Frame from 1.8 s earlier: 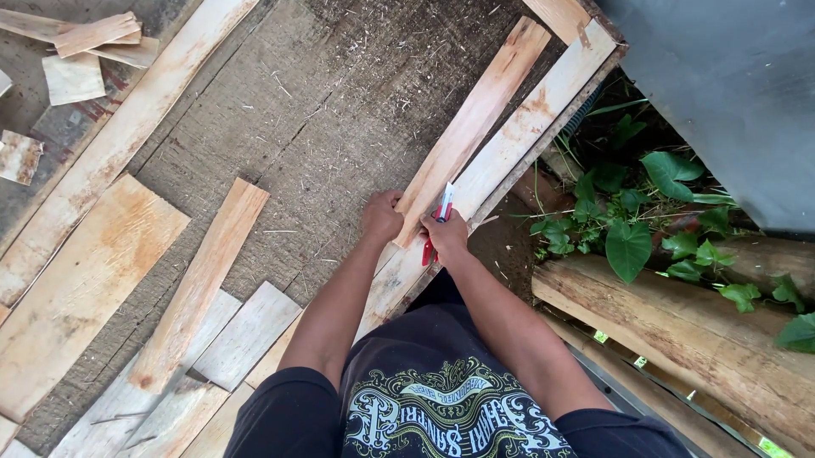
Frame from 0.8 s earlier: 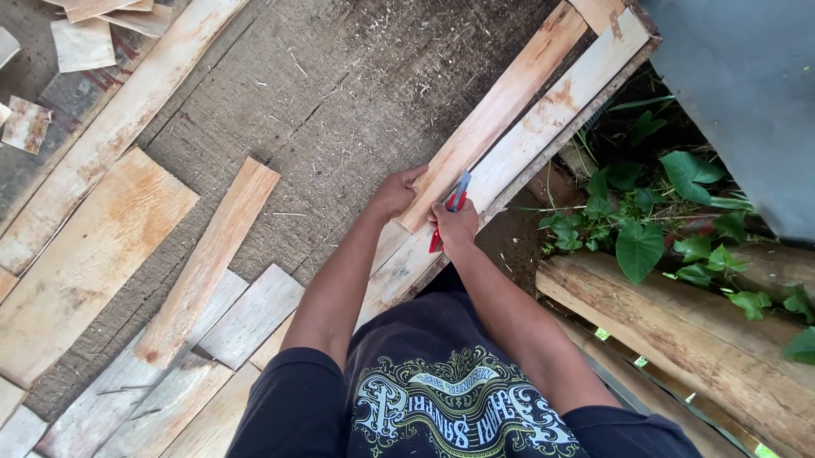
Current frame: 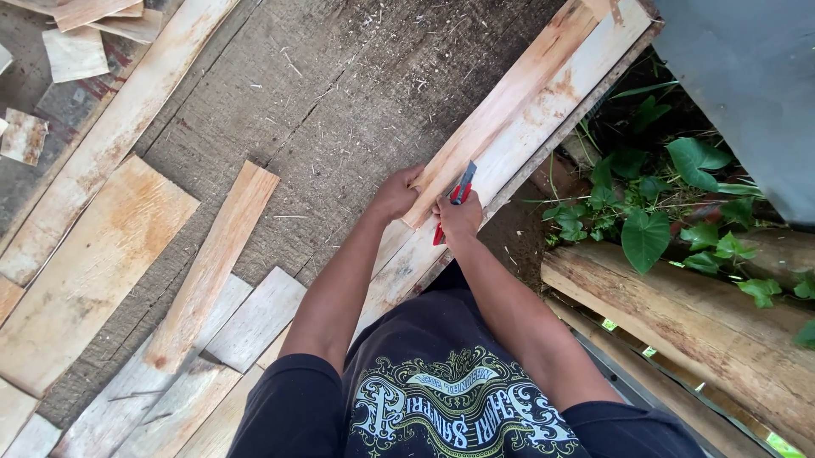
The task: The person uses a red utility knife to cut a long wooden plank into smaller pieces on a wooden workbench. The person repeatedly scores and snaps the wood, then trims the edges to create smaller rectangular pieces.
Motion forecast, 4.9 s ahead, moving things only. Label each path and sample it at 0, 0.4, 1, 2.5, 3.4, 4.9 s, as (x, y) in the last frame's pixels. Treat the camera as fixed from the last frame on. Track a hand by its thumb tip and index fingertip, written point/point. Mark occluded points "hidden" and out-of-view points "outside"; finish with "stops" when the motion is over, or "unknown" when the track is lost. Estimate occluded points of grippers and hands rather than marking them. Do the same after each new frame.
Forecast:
red utility knife: (458, 198) (460, 195) (457, 195) (407, 223) (408, 227) (425, 241)
short pale wood piece: (387, 246) (387, 246) (387, 246) (371, 255) stops
left hand: (417, 187)/(425, 166) (412, 195)/(426, 178) (381, 222)/(377, 205) (406, 258)/(402, 226) (410, 256)/(402, 225) (389, 237)/(375, 226)
right hand: (441, 198)/(452, 201) (441, 198)/(454, 198) (437, 201)/(451, 202) (410, 236)/(420, 231) (417, 240)/(422, 236) (425, 255)/(437, 250)

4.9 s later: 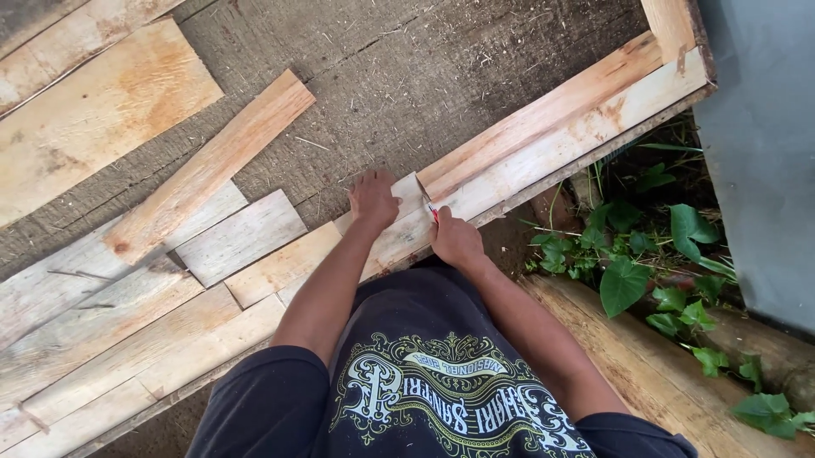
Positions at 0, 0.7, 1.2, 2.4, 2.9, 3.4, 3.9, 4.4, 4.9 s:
red utility knife: (434, 214) (422, 169) (397, 120) (398, 127) (414, 137) (392, 110) (393, 112) (399, 123) (405, 129)
short pale wood piece: (382, 210) (353, 154) (347, 137) stops
left hand: (400, 199)/(389, 183) (359, 130)/(364, 126) (378, 135)/(376, 101) stops
right hand: (431, 226)/(442, 226) (413, 171)/(421, 173) (395, 124)/(403, 133) (402, 139)/(411, 130) (413, 148)/(422, 153) (393, 120)/(403, 124) (396, 121)/(405, 124) (404, 137)/(412, 138) (409, 147)/(416, 147)

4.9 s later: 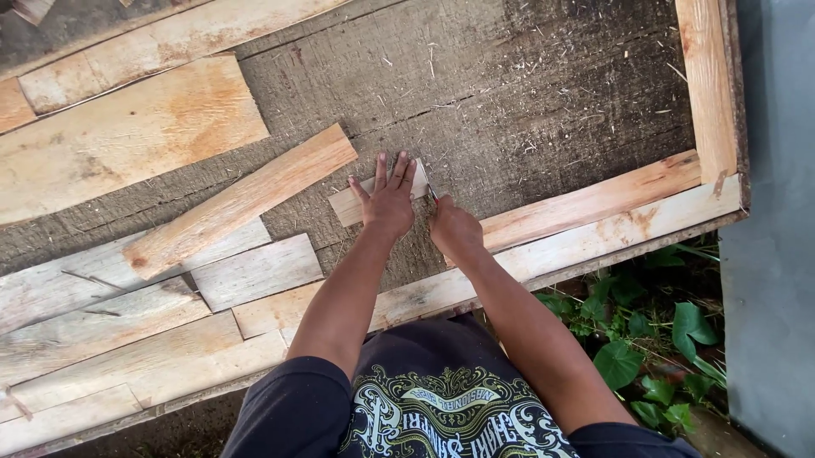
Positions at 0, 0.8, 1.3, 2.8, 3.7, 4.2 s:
red utility knife: (434, 197) (426, 174) (427, 173) (461, 269) (446, 271) (448, 270)
short pale wood piece: (378, 192) (376, 194) (375, 194) (395, 264) stops
left hand: (409, 196)/(412, 164) (411, 199)/(413, 166) (410, 199)/(413, 166) (411, 241)/(420, 234) (391, 236)/(400, 230) (396, 251)/(401, 243)
right hand: (435, 217)/(442, 215) (426, 184)/(433, 186) (426, 187)/(437, 180) (448, 269)/(452, 262) (434, 279)/(439, 263) (436, 278)/(441, 264)

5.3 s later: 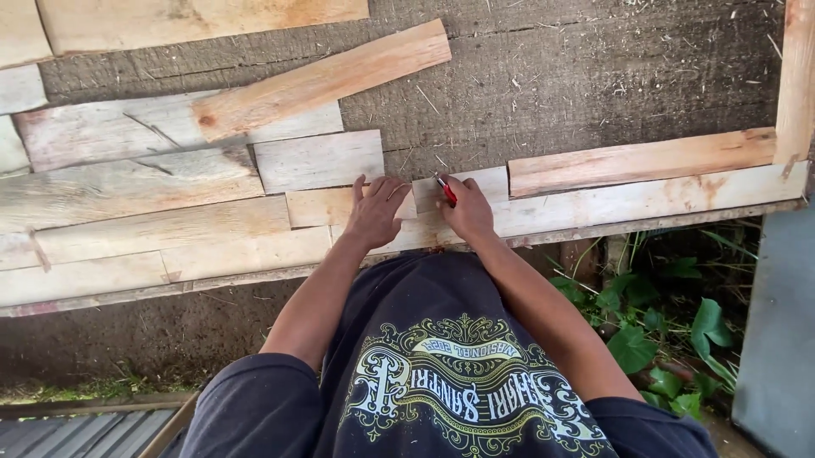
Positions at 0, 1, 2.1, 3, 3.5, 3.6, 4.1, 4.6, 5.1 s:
red utility knife: (448, 192) (444, 194) (445, 194) (525, 175) (522, 178) (522, 180) (521, 190) (523, 193) (529, 179)
long orange wood strip: (642, 162) (642, 162) (642, 162) (652, 159) (657, 159) (657, 157) (654, 155) (652, 158) (651, 164)
left hand: (398, 222)/(407, 189) (399, 221)/(403, 185) (403, 215)/(420, 183) (475, 212)/(495, 184) (477, 212)/(494, 184) (476, 213)/(493, 184) (480, 219)/(494, 182) unknown
right hand: (441, 204)/(440, 177) (440, 210)/(440, 175) (439, 206)/(442, 178) (518, 186)/(522, 163) (518, 186)/(520, 165) (518, 184)/(520, 164) (519, 190)/(518, 167) (519, 194)/(519, 168) (519, 178)/(525, 167)

